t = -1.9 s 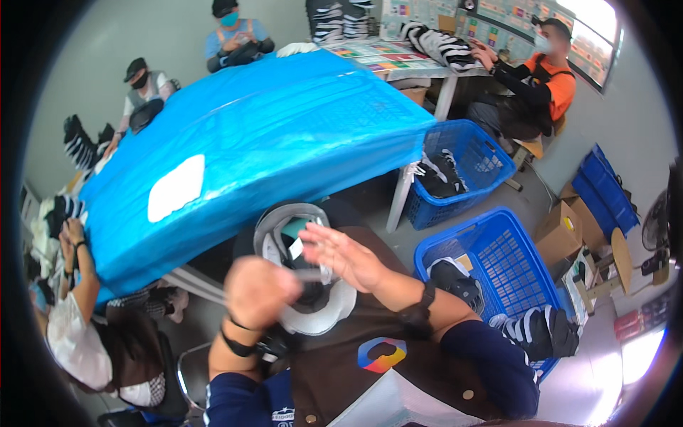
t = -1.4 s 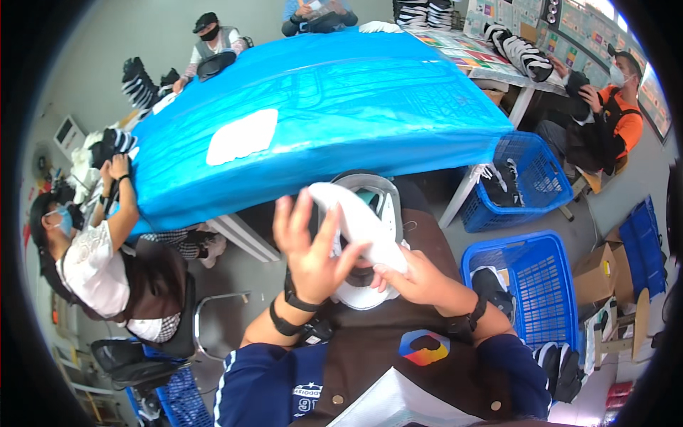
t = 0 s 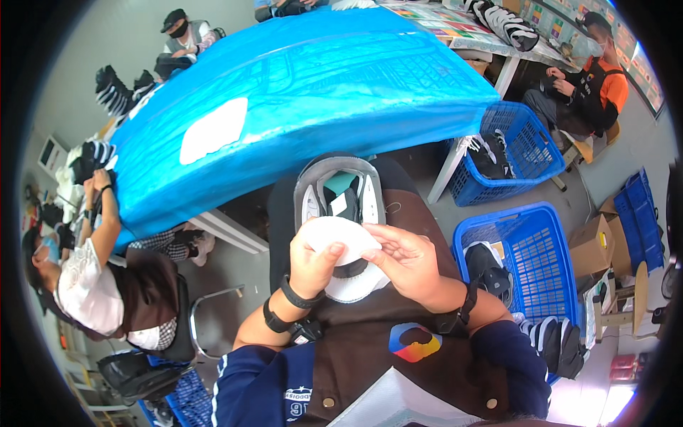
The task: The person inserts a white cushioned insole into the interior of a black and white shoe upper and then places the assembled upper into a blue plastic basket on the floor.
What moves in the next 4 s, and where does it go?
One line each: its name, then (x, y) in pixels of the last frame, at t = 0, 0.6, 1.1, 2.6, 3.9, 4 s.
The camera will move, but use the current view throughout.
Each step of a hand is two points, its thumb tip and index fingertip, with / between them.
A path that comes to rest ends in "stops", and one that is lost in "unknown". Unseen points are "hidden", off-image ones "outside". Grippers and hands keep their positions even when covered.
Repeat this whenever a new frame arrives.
white cushioned insert: (339, 237) (338, 239) (342, 230) (350, 201) (341, 174) (344, 169)
black and white shoe upper: (341, 219) (341, 219) (341, 219) (353, 281) (361, 285) (365, 282)
left hand: (338, 246)/(336, 224) (332, 238)/(338, 228) (341, 233)/(339, 220) (310, 271)/(313, 251) (318, 289)/(316, 283) (323, 289)/(322, 282)
right hand: (368, 252)/(363, 222) (369, 252)/(360, 227) (366, 246)/(363, 221) (391, 208)/(384, 205) (366, 192)/(359, 187) (370, 191)/(364, 185)

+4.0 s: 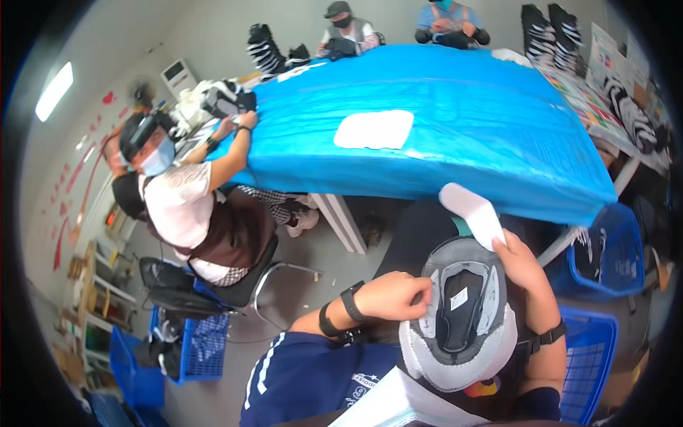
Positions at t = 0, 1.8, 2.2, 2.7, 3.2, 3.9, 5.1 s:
white cushioned insert: (475, 210) (460, 216) (458, 222) (454, 226) (459, 242) (457, 252) (458, 259)
black and white shoe upper: (461, 312) (438, 287) (448, 277) (439, 280) (448, 304) (449, 309) (448, 318)
left hand: (418, 304)/(419, 298) (406, 224)/(402, 208) (417, 203)/(403, 174) (412, 207)/(414, 206) (418, 247)/(413, 249) (427, 250)/(414, 253) (431, 267)/(419, 269)
right hand: (490, 238)/(485, 231) (477, 243)/(473, 253) (472, 244)/(472, 252) (477, 243)/(480, 236) (489, 257)/(492, 257) (481, 274)/(489, 278) (477, 275)/(486, 279)

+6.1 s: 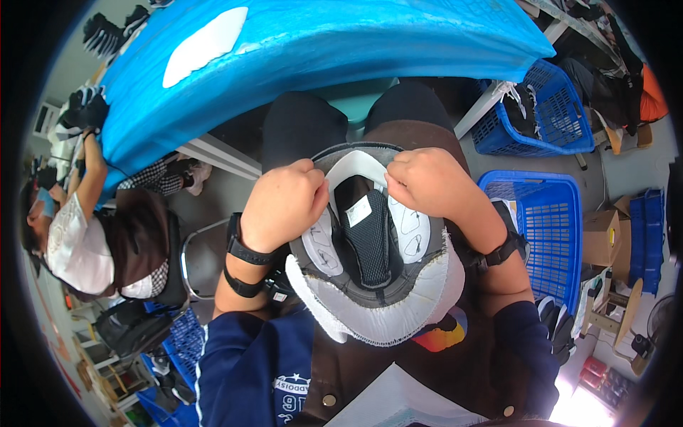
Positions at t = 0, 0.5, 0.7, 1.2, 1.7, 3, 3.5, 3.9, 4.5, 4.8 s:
white cushioned insert: (356, 163) (363, 155) (361, 153) (363, 154) (350, 157) (361, 162) (366, 163) (384, 168) stops
left hand: (323, 185)/(311, 189) (330, 176)/(318, 185) (329, 171)/(317, 177) (333, 173)/(322, 176) (329, 179)/(319, 178) (345, 172)/(336, 160) (341, 166)/(332, 161) (363, 160)/(357, 152) (382, 156)/(382, 152) (379, 155)/(378, 152)
right hand: (393, 181)/(402, 181) (391, 168)/(404, 170) (391, 166)/(404, 169) (376, 155)/(369, 130) (354, 160)/(350, 144) (367, 162)/(367, 150) (386, 160)/(377, 140) (403, 169)/(385, 157) (403, 171)/(395, 155) (408, 180)/(404, 164)

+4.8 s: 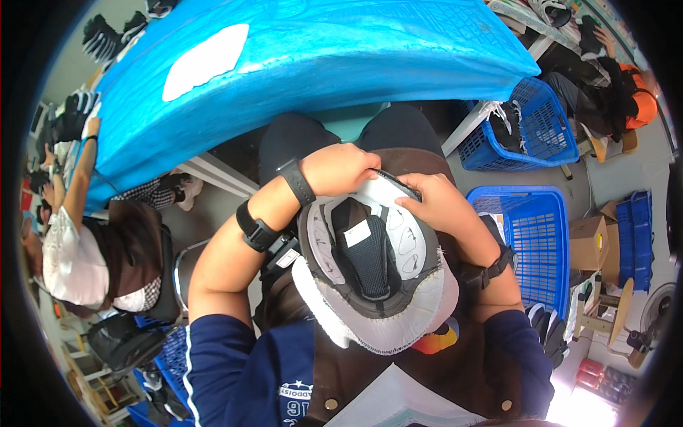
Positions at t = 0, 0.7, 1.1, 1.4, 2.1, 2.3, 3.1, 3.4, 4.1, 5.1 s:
white cushioned insert: (379, 192) (365, 183) (353, 184) (356, 185) hidden hidden hidden hidden hidden hidden
black and white shoe upper: (371, 262) (373, 256) (370, 260) (366, 260) (403, 156) (408, 148) (482, 124) (500, 241) (485, 250) (485, 241)
left hand: (372, 176)/(371, 173) (342, 182)/(335, 176) (337, 190)/(323, 183) (320, 201)/(301, 198) (385, 151)/(368, 146) (368, 148)/(360, 117) (348, 163)/(360, 141) (305, 169)/(312, 151) (309, 171)/(318, 150) (313, 173)/(319, 152)
right hand: (401, 199)/(396, 184) (376, 187)/(382, 177) (366, 183)/(377, 178) (391, 202)/(403, 198) (405, 160)/(424, 158) (422, 157)/(439, 147) (509, 186)/(506, 176) (524, 270)/(527, 265) (499, 284)/(507, 271) (474, 263)/(484, 232)

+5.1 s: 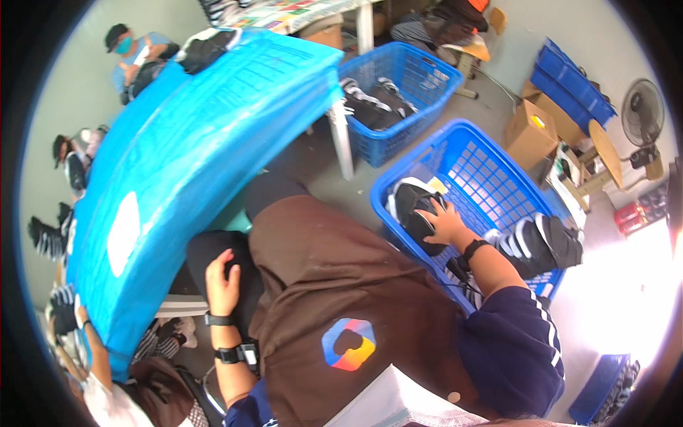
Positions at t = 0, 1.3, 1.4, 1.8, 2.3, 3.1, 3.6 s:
black and white shoe upper: (420, 216) (441, 226) stops
black and white shoe upper: hidden (193, 58) (193, 58) (204, 51) (206, 62) (146, 147) (146, 147)
left hand: (234, 269)/(227, 251) (216, 123)/(211, 110) (219, 111)/(212, 99) (205, 64)/(194, 56) (200, 80)/(176, 66) (199, 172)/(191, 137) (204, 163)/(207, 125)
right hand: (427, 240)/(415, 209) (402, 259)/(408, 245) (405, 260)/(410, 246) (405, 263)/(410, 250) (405, 266)/(409, 250) (399, 253)/(393, 265) (396, 263)/(393, 271)

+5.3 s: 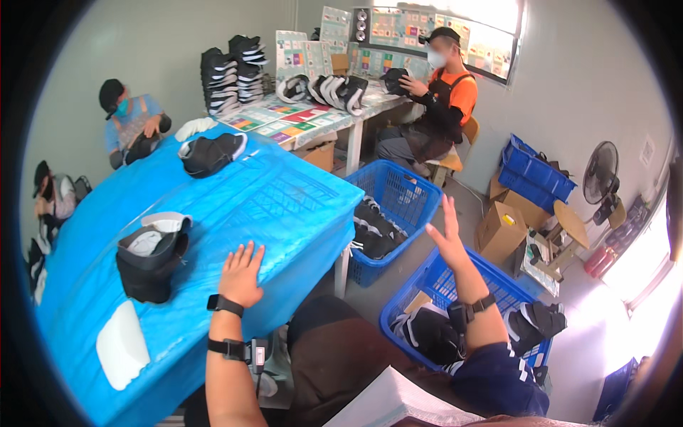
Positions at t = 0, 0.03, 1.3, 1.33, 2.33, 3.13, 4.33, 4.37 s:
right hand: (425, 227)/(445, 196) (430, 228)/(451, 199) (350, 352)/(353, 319) (349, 353)/(353, 320) (467, 358)/(568, 337) (350, 398)/(358, 390) (335, 380)/(335, 373) (335, 380)/(335, 373)

